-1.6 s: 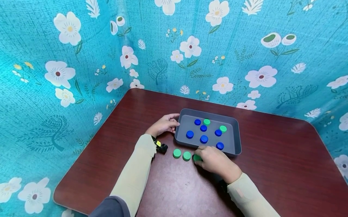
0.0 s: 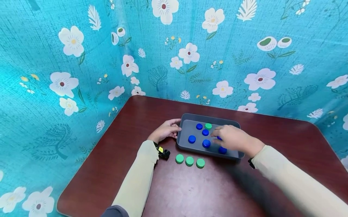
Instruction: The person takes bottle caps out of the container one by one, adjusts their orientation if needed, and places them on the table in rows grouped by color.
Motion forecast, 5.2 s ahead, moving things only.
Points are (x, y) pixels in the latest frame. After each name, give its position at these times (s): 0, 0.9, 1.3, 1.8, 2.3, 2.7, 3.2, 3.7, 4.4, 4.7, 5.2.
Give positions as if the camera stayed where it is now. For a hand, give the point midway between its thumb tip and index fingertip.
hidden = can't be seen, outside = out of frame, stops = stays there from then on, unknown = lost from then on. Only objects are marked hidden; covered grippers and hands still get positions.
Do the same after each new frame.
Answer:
green bottle cap: (208, 126) (209, 125) (208, 126) (208, 127) (209, 126) (210, 126) (213, 124) (213, 131) (212, 134) (212, 138) (214, 140)
right hand: (215, 140) (209, 126) (210, 127) (210, 128) (210, 127) (210, 127) (213, 127) (212, 134) (211, 137) (213, 140) (215, 141)

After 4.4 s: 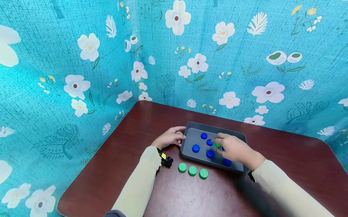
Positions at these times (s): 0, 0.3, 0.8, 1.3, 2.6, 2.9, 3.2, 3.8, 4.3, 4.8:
green bottle cap: (217, 145) (217, 149) (219, 151) (216, 160) (216, 171) (217, 171) (218, 173) (216, 174) stops
right hand: (216, 147) (217, 151) (220, 152) (216, 161) (216, 172) (217, 172) (218, 174) (216, 175) stops

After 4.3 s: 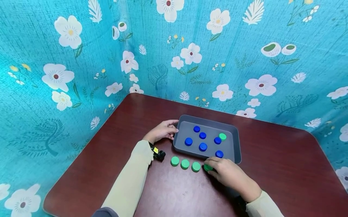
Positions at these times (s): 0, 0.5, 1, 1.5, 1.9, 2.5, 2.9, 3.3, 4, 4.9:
right hand: (208, 168) (209, 169) (208, 171) (208, 173) (208, 172) (208, 171) (209, 171) (213, 166) (225, 145) (224, 136)

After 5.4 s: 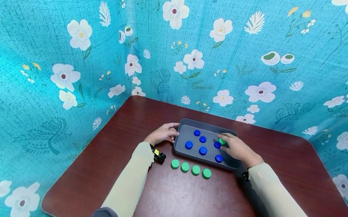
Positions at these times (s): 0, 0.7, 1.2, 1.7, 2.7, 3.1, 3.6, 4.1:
green bottle cap: (222, 141) (222, 143) (223, 143) (221, 142) (221, 144) (221, 145) (223, 148) (224, 152)
right hand: (222, 142) (222, 144) (223, 144) (223, 142) (221, 145) (222, 146) (224, 149) (224, 153)

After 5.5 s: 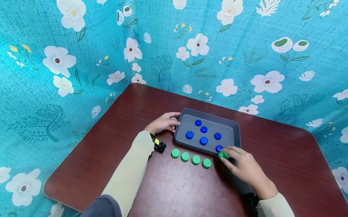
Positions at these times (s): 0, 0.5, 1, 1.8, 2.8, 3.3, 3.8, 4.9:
green bottle cap: (223, 156) (223, 159) (220, 162) (218, 165) stops
right hand: (224, 156) (224, 161) (221, 164) (219, 167) (219, 168) (218, 169) (220, 161) (199, 136)

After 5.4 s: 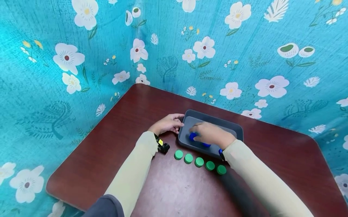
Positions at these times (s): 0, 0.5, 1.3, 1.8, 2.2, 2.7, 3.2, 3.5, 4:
blue bottle cap: (193, 137) (193, 138) (195, 139) (200, 140) (202, 142) (202, 142) (202, 142) (202, 144) (201, 147)
right hand: (194, 137) (193, 140) (196, 141) (201, 142) (203, 143) (203, 143) (203, 142) (203, 144) (202, 148)

